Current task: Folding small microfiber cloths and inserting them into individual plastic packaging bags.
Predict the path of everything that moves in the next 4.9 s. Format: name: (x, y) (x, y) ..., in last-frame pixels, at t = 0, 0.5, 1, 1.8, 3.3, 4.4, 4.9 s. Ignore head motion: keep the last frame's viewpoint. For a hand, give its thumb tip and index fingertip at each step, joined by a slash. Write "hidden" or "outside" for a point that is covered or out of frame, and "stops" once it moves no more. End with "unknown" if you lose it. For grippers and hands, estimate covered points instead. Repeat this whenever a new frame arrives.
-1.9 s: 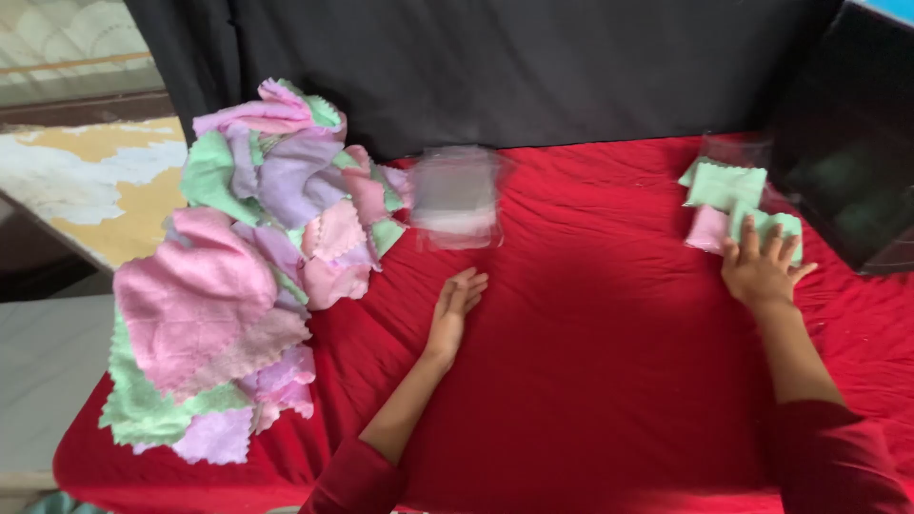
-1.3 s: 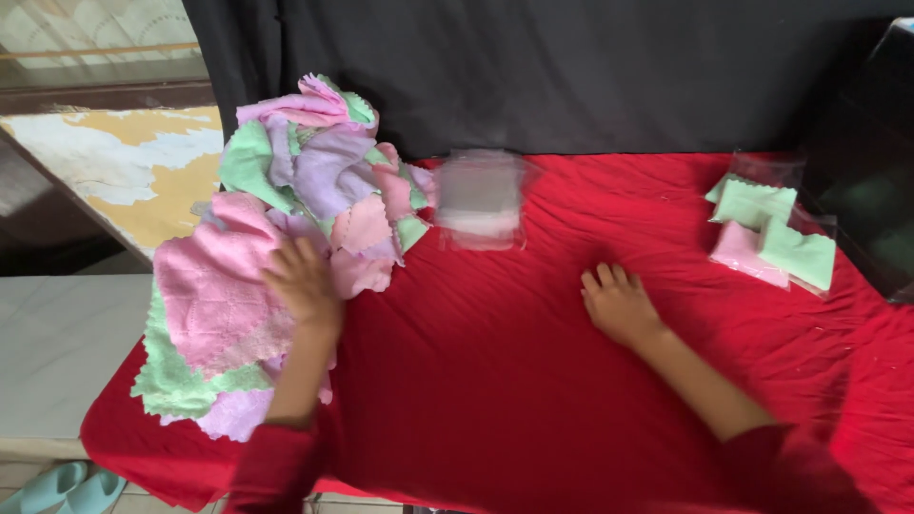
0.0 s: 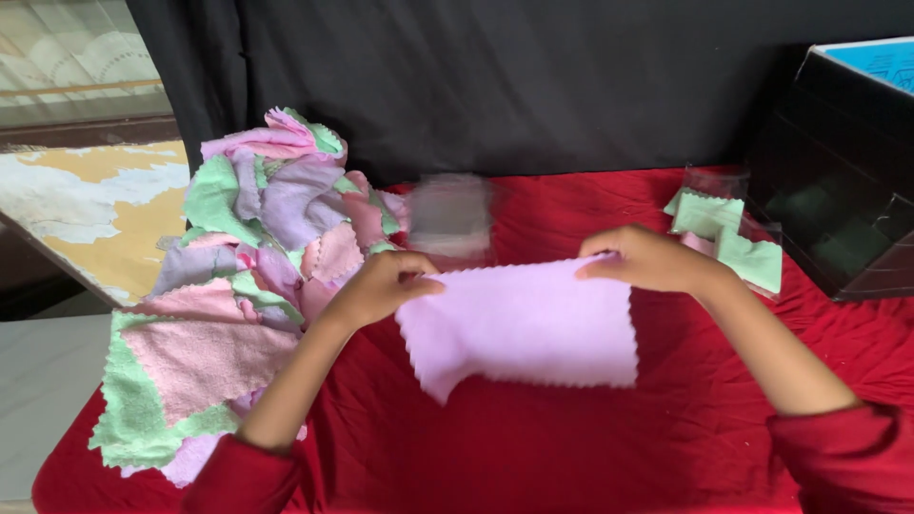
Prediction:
pink and lilac microfiber cloth: (517, 326) (506, 303) (510, 348) (511, 346) (537, 342) (515, 336) (511, 339)
left hand: (443, 287)/(441, 279) (438, 344)/(437, 336) (488, 340)/(488, 330) (445, 340)/(419, 306) (516, 343)/(502, 302) (501, 292)/(504, 303) (482, 301)/(483, 301)
right hand: (590, 274)/(574, 267) (586, 326)/(576, 321) (533, 344)/(515, 319) (573, 327)/(586, 291) (533, 340)/(524, 335) (534, 363)/(521, 353) (520, 395)/(500, 386)

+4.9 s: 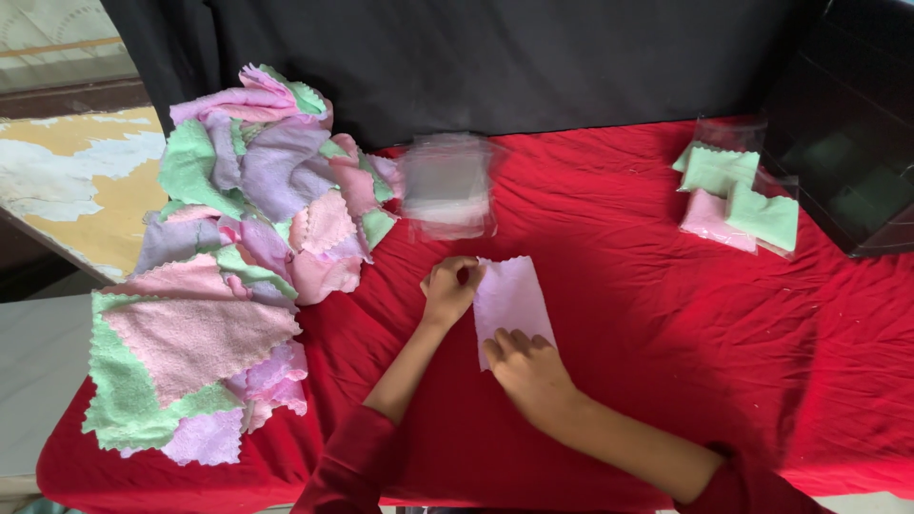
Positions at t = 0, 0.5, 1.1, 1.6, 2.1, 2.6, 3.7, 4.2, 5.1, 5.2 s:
pink and lilac microfiber cloth: (513, 307) (500, 314) (510, 313) (508, 315) (507, 340) (503, 317) stops
left hand: (482, 269)/(483, 268) (480, 290)/(478, 256) (495, 315)/(489, 274) (490, 366)/(490, 355) (486, 385)/(488, 377) (484, 303)/(480, 308) (529, 327)/(504, 285) (516, 331)/(485, 288) (456, 211)/(460, 207) (454, 206)/(459, 203)
right hand: (523, 363)/(502, 354) (496, 303)/(489, 294) (507, 343)/(524, 284) (544, 390)/(529, 324) (536, 379)/(512, 369) (513, 304)/(512, 307) (482, 338)/(480, 293) (505, 342)/(505, 280) (543, 282)/(537, 253) (544, 278)/(536, 253)

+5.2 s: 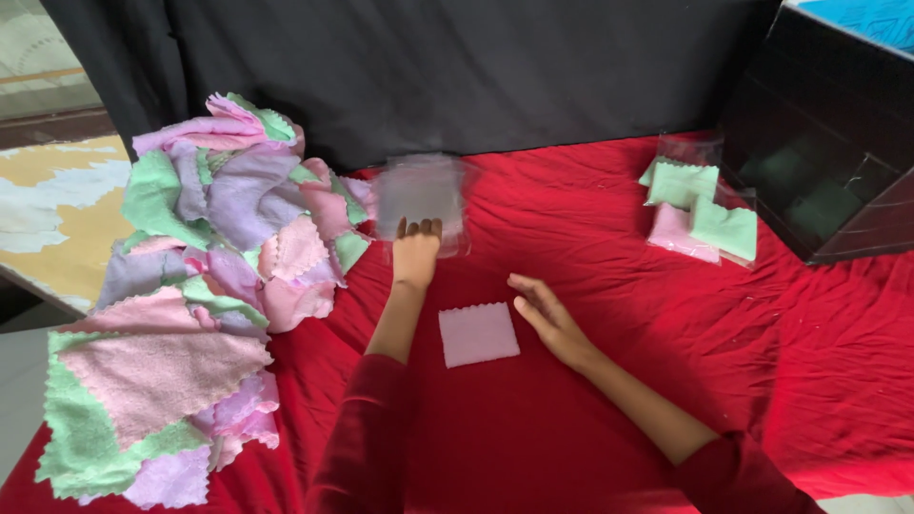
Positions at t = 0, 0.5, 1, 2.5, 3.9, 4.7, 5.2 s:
pink and lilac microfiber cloth: (478, 334) (478, 334) (478, 334) (478, 334) (530, 238) (500, 281) (514, 294)
clear plastic bag: (421, 206) (501, 274) (478, 284) (462, 264) (488, 342) (491, 357) (489, 358)
left hand: (429, 229)/(434, 225) (514, 303)/(515, 299) (452, 273)/(466, 282) (448, 283)/(445, 262) (486, 319)/(498, 317) (491, 316)/(505, 317) (481, 312)/(493, 307)
right hand: (515, 302)/(508, 276) (512, 250)/(513, 257) (496, 278)/(485, 272) (492, 277)/(463, 283) (540, 243)/(561, 209) (505, 293)/(513, 237) (519, 297)/(521, 245)

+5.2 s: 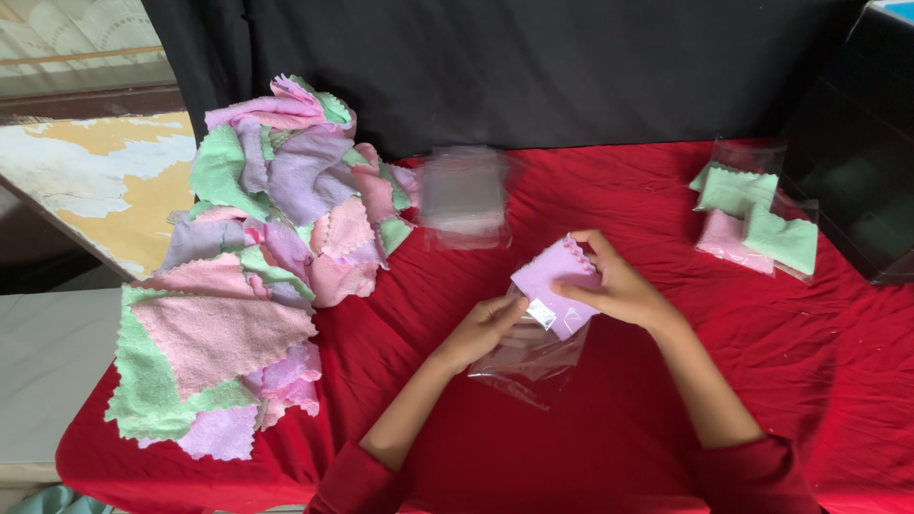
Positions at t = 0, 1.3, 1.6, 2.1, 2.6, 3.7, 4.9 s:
pink and lilac microfiber cloth: (558, 286) (551, 300) (543, 303) (550, 307) (546, 308) (550, 300) (540, 301)
clear plastic bag: (530, 347) (529, 348) (527, 337) (535, 335) (535, 320) (548, 293) (536, 293)
left hand: (526, 300)/(536, 298) (536, 299)/(542, 292) (540, 295)/(542, 291) (543, 316)/(541, 293) (549, 311)/(546, 287) (553, 346)/(553, 286) (534, 326)/(542, 279)
right hand: (564, 289)/(568, 237) (557, 289)/(553, 266) (545, 294)/(543, 275) (553, 293)/(554, 281) (558, 297)/(561, 287) (566, 288)/(573, 287) (556, 295)/(559, 291)

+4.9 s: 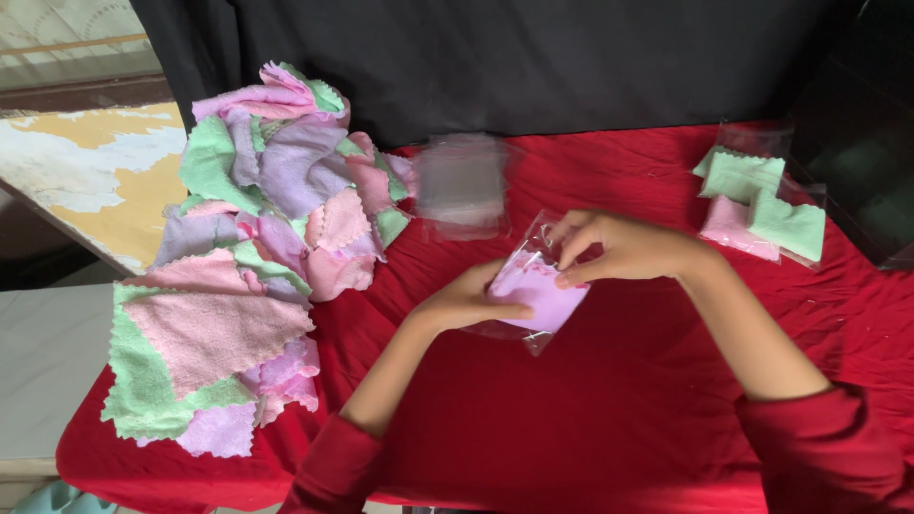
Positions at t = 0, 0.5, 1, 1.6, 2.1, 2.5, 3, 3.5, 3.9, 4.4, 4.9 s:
pink and lilac microfiber cloth: (538, 293) (532, 302) (509, 299) (515, 304) (518, 300) (556, 280) (821, 247) (805, 248) stops
clear plastic bag: (534, 284) (535, 290) (510, 272) (510, 282) (511, 286) (552, 267) (816, 229) stops
green and pink microfiber cloth: (210, 341) (210, 341) (210, 341) (210, 341) (210, 341) (210, 341) (210, 341) (210, 341) (210, 341) (193, 339) (397, 336)
left hand: (532, 318)/(541, 270) (544, 279)/(556, 258) (499, 248)/(509, 255) (529, 316)/(506, 278) (509, 295)/(490, 272) (499, 286)/(488, 263) (504, 295)/(492, 266) (479, 287)/(475, 258) (302, 313)/(285, 296) (299, 313)/(281, 305) (505, 296)/(502, 295)
right hand: (555, 287)/(558, 282) (554, 298)/(549, 291) (536, 285)/(533, 237) (522, 317)/(515, 277) (533, 288)/(529, 263) (577, 264)/(583, 233) (752, 236)/(781, 209) (565, 298)/(554, 267) (544, 314)/(528, 290) (544, 313)/(530, 294) (515, 339)/(510, 266)

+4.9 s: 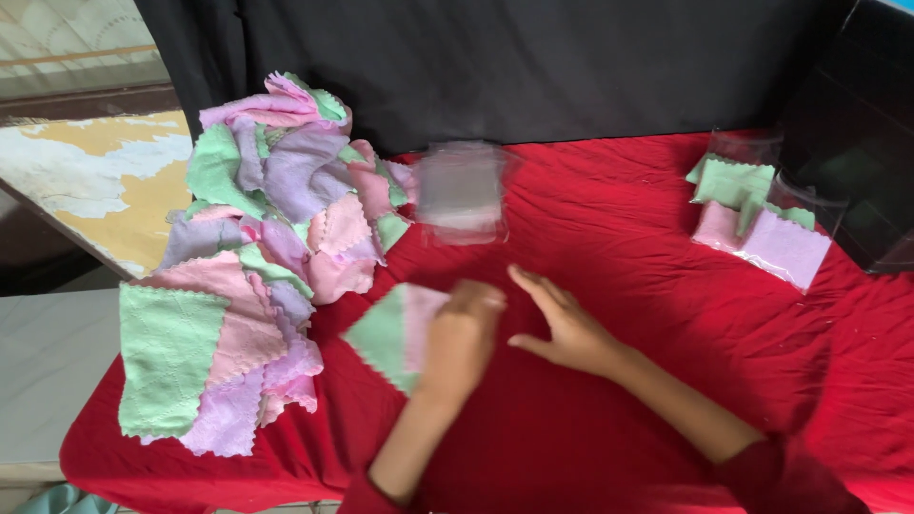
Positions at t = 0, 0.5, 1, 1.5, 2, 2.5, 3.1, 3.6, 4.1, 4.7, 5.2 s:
green and pink microfiber cloth: (397, 336) (513, 308) (594, 292) (576, 280) (545, 204) (537, 309) (543, 326) (543, 326) (543, 326) (569, 319) (574, 324)
left hand: (502, 299)/(500, 298) (553, 283)/(513, 232) (568, 355)/(549, 289) (552, 363)/(542, 363) (440, 182)/(450, 173) (453, 357)/(453, 355) (525, 322)/(510, 287) (511, 321)/(484, 284) (445, 326)/(432, 305) (540, 325)/(532, 330) (525, 316)/(520, 286)
right hand: (513, 341)/(508, 270) (535, 279)/(526, 265) (593, 173)/(661, 204) (619, 173)/(601, 134) (649, 144)/(659, 123) (631, 343)/(615, 344) (514, 335)/(505, 304) (536, 325)/(539, 288) (600, 303)/(616, 273) (551, 301)/(528, 300) (537, 331)/(542, 302)

